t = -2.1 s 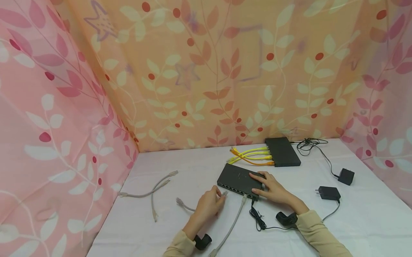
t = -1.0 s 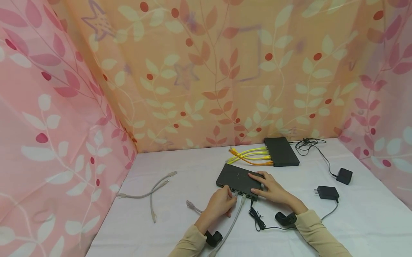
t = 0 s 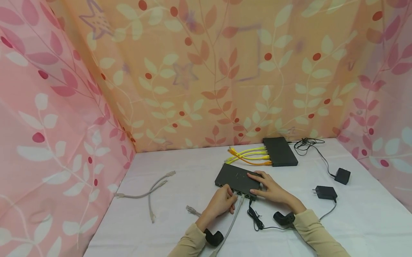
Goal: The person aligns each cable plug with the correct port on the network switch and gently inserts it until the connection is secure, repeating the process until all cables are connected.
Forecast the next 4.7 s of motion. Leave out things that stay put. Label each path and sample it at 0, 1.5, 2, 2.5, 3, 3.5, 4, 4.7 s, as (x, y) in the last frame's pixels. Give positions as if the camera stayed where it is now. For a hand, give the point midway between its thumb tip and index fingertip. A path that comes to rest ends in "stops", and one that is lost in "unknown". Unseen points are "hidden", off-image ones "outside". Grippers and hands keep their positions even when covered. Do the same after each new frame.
short gray ethernet cable: (199, 214) (220, 215) (220, 214) (216, 217) stops
left hand: (235, 198) (236, 195) (235, 196) (230, 195) (208, 186) (184, 182) (163, 180) (158, 183)

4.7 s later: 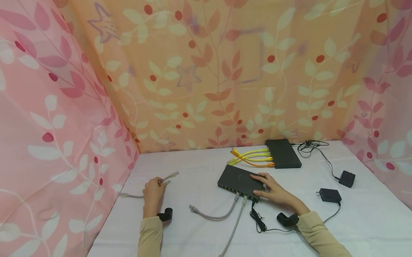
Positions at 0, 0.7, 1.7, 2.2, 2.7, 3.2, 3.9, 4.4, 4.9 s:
gray ethernet cable: (142, 196) (146, 198) (157, 203) (165, 204) (174, 205) (181, 210) (192, 216) (196, 218) (213, 217)
left hand: (162, 184) (166, 183) (180, 179) (190, 179) (200, 180) (209, 186) (222, 194) (229, 195) (230, 195)

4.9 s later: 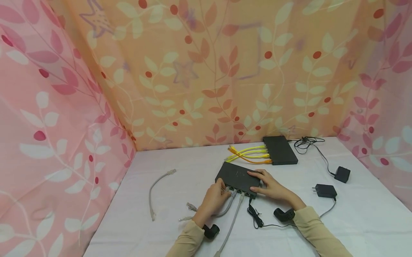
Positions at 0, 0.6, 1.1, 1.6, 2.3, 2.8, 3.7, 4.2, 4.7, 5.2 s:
left hand: (228, 192) (227, 192) (227, 192) (227, 191) (226, 192) (214, 185) (188, 178) (175, 175) (168, 174) (167, 175)
right hand: (250, 182) (242, 172) stops

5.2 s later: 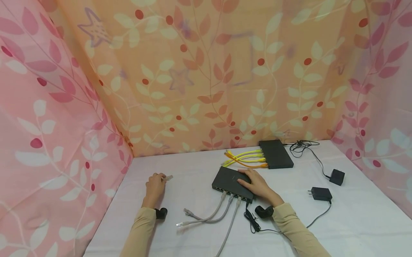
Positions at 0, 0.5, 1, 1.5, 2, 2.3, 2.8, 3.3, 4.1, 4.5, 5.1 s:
gray ethernet cable: (153, 192) (153, 195) (154, 199) (158, 207) (164, 215) (169, 217) (180, 219) (191, 224) (197, 222) (200, 222) (205, 223)
left hand: (164, 180) (165, 180) (170, 180) (176, 183) (184, 187) (189, 190) (199, 191) (208, 194) (211, 198) (212, 198) (215, 196)

